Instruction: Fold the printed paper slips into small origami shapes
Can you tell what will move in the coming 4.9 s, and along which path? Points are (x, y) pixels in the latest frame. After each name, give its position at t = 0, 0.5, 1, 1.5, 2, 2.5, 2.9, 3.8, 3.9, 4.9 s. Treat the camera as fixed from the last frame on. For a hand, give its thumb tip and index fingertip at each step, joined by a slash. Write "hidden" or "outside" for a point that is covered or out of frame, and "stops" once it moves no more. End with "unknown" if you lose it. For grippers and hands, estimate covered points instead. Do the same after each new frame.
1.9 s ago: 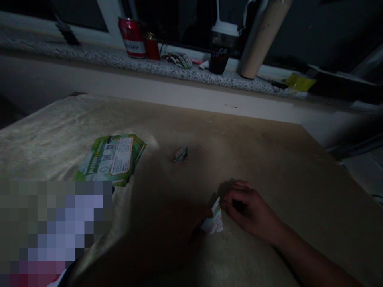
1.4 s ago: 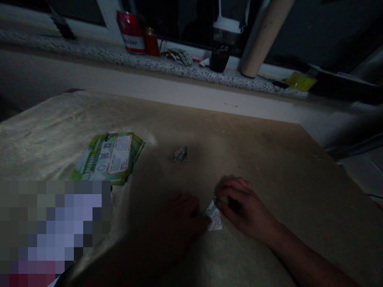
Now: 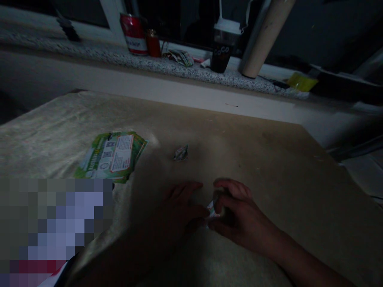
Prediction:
white and green printed paper slip: (211, 213) (212, 212) (213, 215) (214, 214) (215, 216) (214, 195) (213, 194) (214, 201) (214, 200) (211, 206)
left hand: (200, 218)/(207, 218) (198, 218)/(205, 217) (199, 218)/(204, 220) (198, 217)/(208, 212) (200, 216)/(206, 209) (196, 194)/(197, 194) (193, 193)/(197, 194) (203, 212)/(207, 214) (204, 215)/(208, 219) (212, 209)/(210, 204)
right hand: (214, 225)/(218, 215) (215, 226)/(219, 219) (219, 210)/(229, 213) (223, 200)/(219, 193) (224, 197)/(225, 201) (234, 191)/(234, 195) (230, 198)/(234, 202) (224, 206)/(226, 209) (222, 210)/(224, 213) (228, 214)/(226, 216)

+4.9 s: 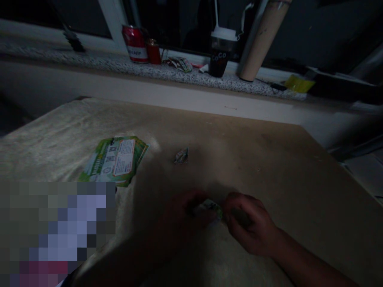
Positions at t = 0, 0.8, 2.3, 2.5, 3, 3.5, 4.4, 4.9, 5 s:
white and green printed paper slip: (211, 209) (210, 207) (220, 217) (222, 218) (222, 216) (221, 215) (223, 221) (224, 240) (223, 239)
left hand: (212, 212)/(210, 207) (211, 209)/(207, 203) (213, 230)/(222, 233) (214, 227)/(221, 231) (214, 221)/(216, 229) (211, 219)/(212, 226) (220, 237)/(222, 230) (220, 262)/(217, 274) (221, 266)/(224, 276)
right hand: (227, 216)/(226, 218) (218, 214)/(223, 219) (230, 222)/(232, 223) (234, 221)/(237, 229) (231, 219)/(237, 230) (229, 217)/(231, 228) (233, 217)/(236, 224) outside/(248, 286) outside/(251, 282)

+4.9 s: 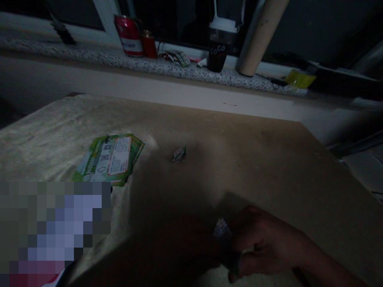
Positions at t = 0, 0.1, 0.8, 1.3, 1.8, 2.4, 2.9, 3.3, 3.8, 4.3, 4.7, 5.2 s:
white and green printed paper slip: (224, 239) (223, 238) (224, 235) (223, 220) (220, 210) (219, 216) (220, 215) (215, 211) (215, 215) (217, 212) (225, 220) (223, 217)
left hand: (219, 261)/(216, 273) (220, 266)/(224, 275) (225, 265)/(225, 266) (218, 244)/(219, 242) (210, 219)/(216, 218) (210, 213)/(207, 221) (212, 215)/(207, 207) (207, 205)/(209, 209) (205, 205)/(207, 212) (206, 209)/(203, 215) (218, 231)/(215, 249) (224, 226)/(229, 251)
right hand: outside/(249, 286) outside/(252, 281) (226, 279)/(223, 273) (234, 249)/(228, 247) (229, 215)/(225, 219) (226, 212)/(229, 222) (225, 213)/(226, 223) (219, 216)/(222, 211) (219, 214)/(220, 218) (218, 218)/(216, 225) (224, 217)/(229, 228) (219, 234)/(224, 249)

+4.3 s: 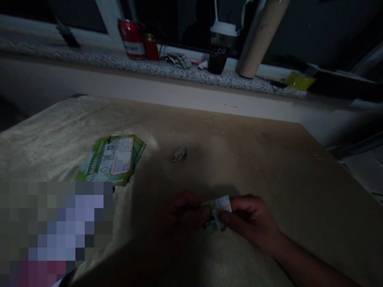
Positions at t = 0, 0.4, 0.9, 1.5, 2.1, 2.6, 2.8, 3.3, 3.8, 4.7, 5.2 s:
white and green printed paper slip: (217, 212) (226, 220) (223, 217) (214, 201) (214, 200) (216, 202) (217, 205) (220, 210) (219, 211) (219, 214) (222, 221)
left hand: (207, 209)/(204, 215) (219, 231)/(216, 248) (225, 226)/(229, 251) (212, 205)/(214, 220) (211, 204)/(212, 223) (214, 209)/(216, 227) (215, 214)/(216, 232) (216, 222)/(219, 238) (216, 222)/(211, 244) (216, 216)/(221, 231) (218, 223)/(226, 238)
right hand: (218, 217)/(217, 225) (224, 216)/(229, 227) (220, 233)/(225, 248) (226, 231)/(226, 233) (224, 216)/(223, 225) (228, 216)/(225, 229) (230, 227)/(222, 223) (224, 227)/(221, 226) (226, 225)/(223, 233) (233, 217)/(233, 247) (227, 222)/(232, 249)

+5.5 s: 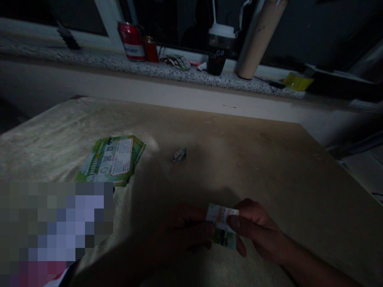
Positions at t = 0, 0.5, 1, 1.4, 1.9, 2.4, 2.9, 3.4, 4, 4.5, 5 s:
white and green printed paper slip: (222, 226) (222, 230) (226, 253) (228, 260) (229, 267) (218, 235) (223, 245) (224, 235) (227, 243) (229, 243) (225, 238)
left hand: (219, 229)/(225, 246) (219, 234)/(223, 252) (223, 252)/(210, 275) (226, 265)/(204, 282) (225, 271)/(194, 275) (215, 239)/(204, 257) (218, 247)/(198, 257) (221, 238)/(202, 257) (228, 244)/(205, 261) (228, 246)/(205, 267) (224, 243)/(220, 262)
right hand: (229, 221)/(237, 253) (232, 231)/(237, 248) (225, 249)/(238, 272) (218, 261)/(238, 269) (217, 252)/(244, 257) (214, 229)/(217, 231) (218, 228)/(222, 239) (224, 217)/(218, 224) (223, 219)/(237, 239) (223, 223)/(237, 244) (230, 235)/(231, 247)

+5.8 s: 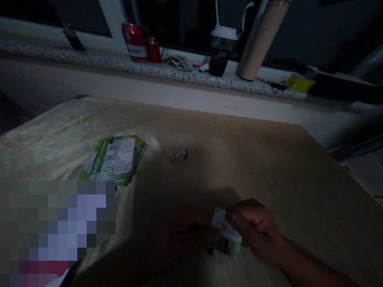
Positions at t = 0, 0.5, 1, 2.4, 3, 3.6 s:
white and green printed paper slip: (227, 233) (223, 220) (220, 210) (215, 201) (219, 206) (219, 218)
left hand: (225, 238)/(220, 256) (218, 226)/(217, 246) (215, 216)/(213, 237) (212, 206)/(213, 218) (215, 212)/(202, 214) (213, 209)/(212, 224)
right hand: (230, 218)/(242, 247) (227, 213)/(230, 233) (230, 207)/(231, 223) (231, 202)/(229, 213) (221, 209)/(218, 211) (218, 210)/(213, 219)

